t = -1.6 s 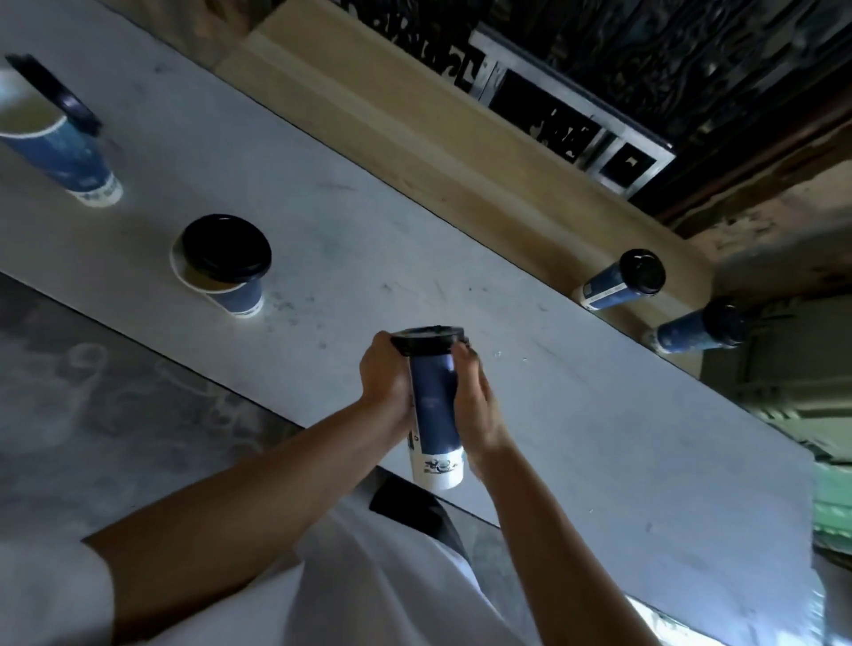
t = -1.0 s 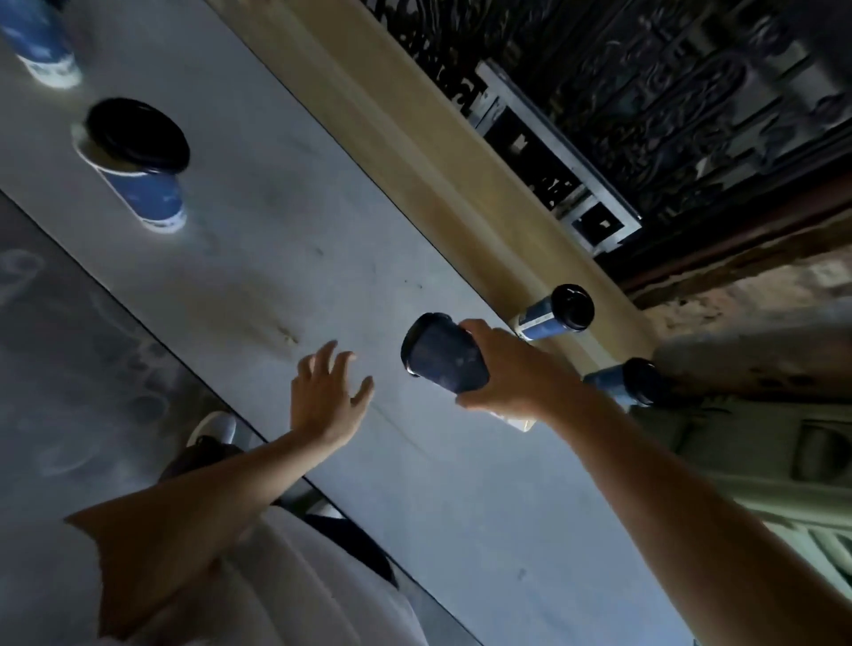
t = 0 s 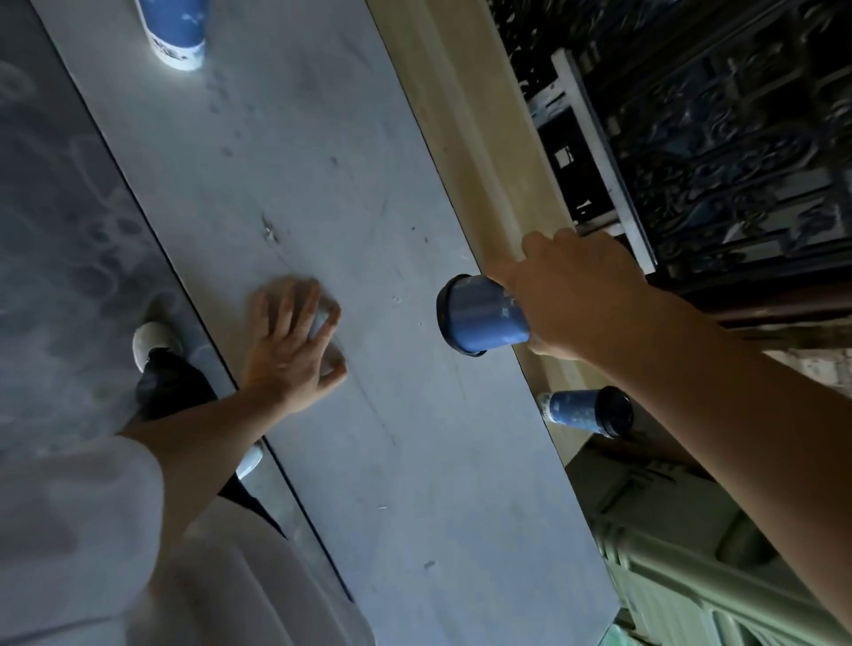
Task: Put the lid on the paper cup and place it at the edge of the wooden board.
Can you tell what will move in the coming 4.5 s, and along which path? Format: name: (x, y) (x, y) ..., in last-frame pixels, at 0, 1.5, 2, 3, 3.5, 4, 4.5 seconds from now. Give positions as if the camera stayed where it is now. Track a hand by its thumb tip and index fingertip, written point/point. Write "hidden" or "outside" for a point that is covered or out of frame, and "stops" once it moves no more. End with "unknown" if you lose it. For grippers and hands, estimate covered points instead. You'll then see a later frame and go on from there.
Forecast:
blue paper cup with black lid: (495, 313) (499, 319) (489, 158) (504, 199) stops
left hand: (341, 366)/(329, 314) (345, 361)/(331, 307) (350, 345)/(348, 305) (401, 250)/(399, 209) (321, 277)/(338, 248) (107, 183)/(145, 151) (45, 8)/outside
right hand: (523, 304)/(501, 270) (537, 334)/(506, 282) (478, 196)/(478, 176) (467, 210)/(504, 224) (347, 310)/(379, 297) (191, 343)/(239, 324) (161, 162)/(203, 168)

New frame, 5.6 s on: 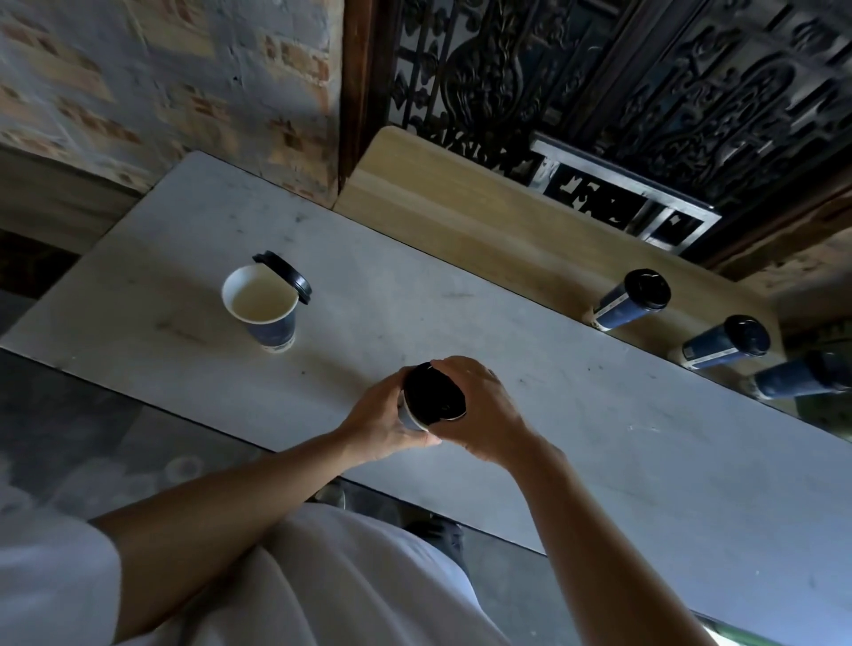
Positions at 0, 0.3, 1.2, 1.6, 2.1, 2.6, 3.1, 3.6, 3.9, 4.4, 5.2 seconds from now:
blue paper cup: (418, 406) (416, 407) (427, 410) (428, 410) (429, 405) (432, 401) (435, 398) (435, 393) (428, 395) (452, 419) (574, 353)
black plastic lid: (435, 394) (432, 399) (434, 401) (433, 401) (434, 396) (437, 392) (441, 389) (439, 384) (431, 377) (425, 398) (557, 371)
left hand: (447, 440)/(434, 373) (442, 440)/(430, 375) (411, 372)/(431, 376) (404, 370)/(425, 373) (397, 376)/(419, 375) (410, 362)/(414, 378) (403, 373)/(411, 377) (405, 364)/(419, 360) (392, 359)/(409, 366) (417, 418)/(433, 422) (485, 437)/(437, 415)
right hand: (428, 421)/(430, 360) (429, 426)/(431, 364) (471, 396)/(449, 390) (470, 395)/(451, 389) (467, 404)/(450, 393) (475, 388)/(453, 379) (472, 399)/(454, 388) (472, 383)/(456, 377) (447, 396)/(452, 369) (451, 439)/(455, 385) (601, 361)/(551, 339)

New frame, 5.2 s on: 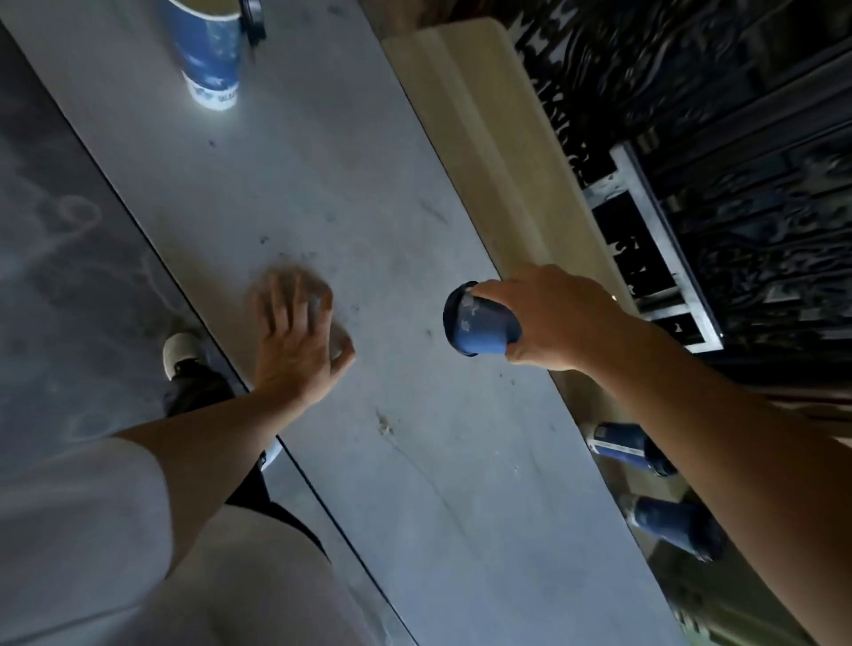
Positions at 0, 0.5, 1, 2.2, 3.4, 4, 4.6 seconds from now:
blue paper cup: (490, 322) (491, 311) (489, 310) (499, 315) (529, 232) stops
black plastic lid: (457, 318) (458, 311) (455, 309) (455, 307) (551, 216) stops
left hand: (349, 349)/(320, 298) (351, 348)/(325, 297) (352, 346)/(325, 295) (352, 343)/(326, 292) (435, 293)/(439, 249) (366, 287)/(383, 262) (107, 225)/(132, 197)
right hand: (507, 339)/(476, 284) (514, 319)/(472, 271) (509, 322)/(469, 269) (507, 339)/(500, 287) (500, 239)/(544, 242) (401, 320)/(434, 309) (195, 369)/(251, 328)

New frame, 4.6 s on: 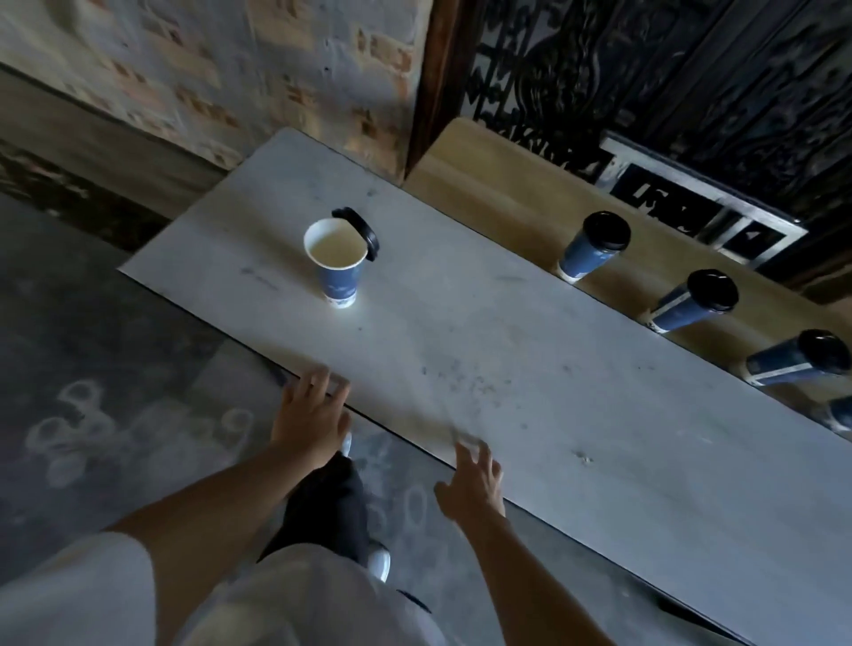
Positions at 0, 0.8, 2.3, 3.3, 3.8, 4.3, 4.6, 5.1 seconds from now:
blue paper cup: (337, 261) (337, 261) (338, 269) (340, 266) (337, 267) (337, 264) (340, 269) (341, 281)
black plastic lid: (357, 232) (357, 232) (334, 245) (342, 255) stops
left hand: (341, 419)/(339, 393) (317, 295)/(314, 260) (341, 287)/(342, 239) (316, 226)/(336, 231) (307, 233)/(316, 244) (309, 231)/(326, 232) (309, 232)/(312, 252) (318, 243)/(330, 248)
right hand: (444, 485)/(455, 436) (393, 289)/(387, 297) (319, 259)/(341, 213) (367, 252)/(359, 249) (365, 256)/(353, 240) (361, 256)/(353, 254) (371, 257)/(357, 243) (341, 267)/(361, 249)

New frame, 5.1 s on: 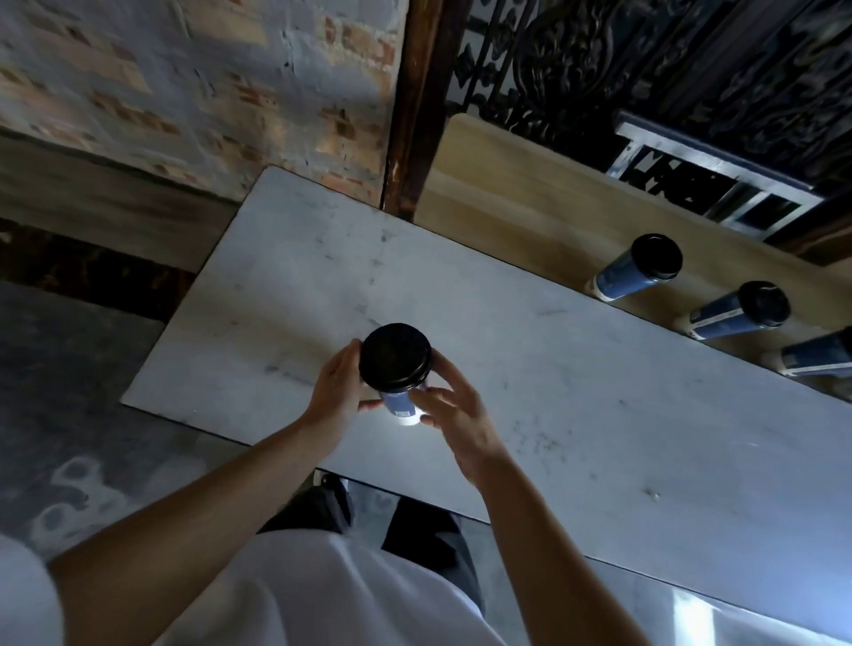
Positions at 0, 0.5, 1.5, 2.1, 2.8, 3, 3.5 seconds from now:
blue paper cup: (398, 384) (482, 387) (627, 328) (623, 334) (616, 315) (610, 324) (615, 224)
black plastic lid: (395, 357) (454, 384) (589, 348) (585, 356) (582, 336) (576, 345) (596, 161)
left hand: (363, 344)/(380, 349) (419, 394)/(416, 393) (480, 450)/(433, 415) (480, 446)/(431, 412) (479, 446)/(430, 411) (477, 445)/(430, 412) (476, 395)/(442, 358)
right hand: (409, 387)/(419, 350) (488, 409)/(471, 350) (650, 333)/(591, 299) (657, 343)/(589, 310) (632, 307)/(576, 295) (628, 316)/(572, 303) (596, 245)/(609, 175)

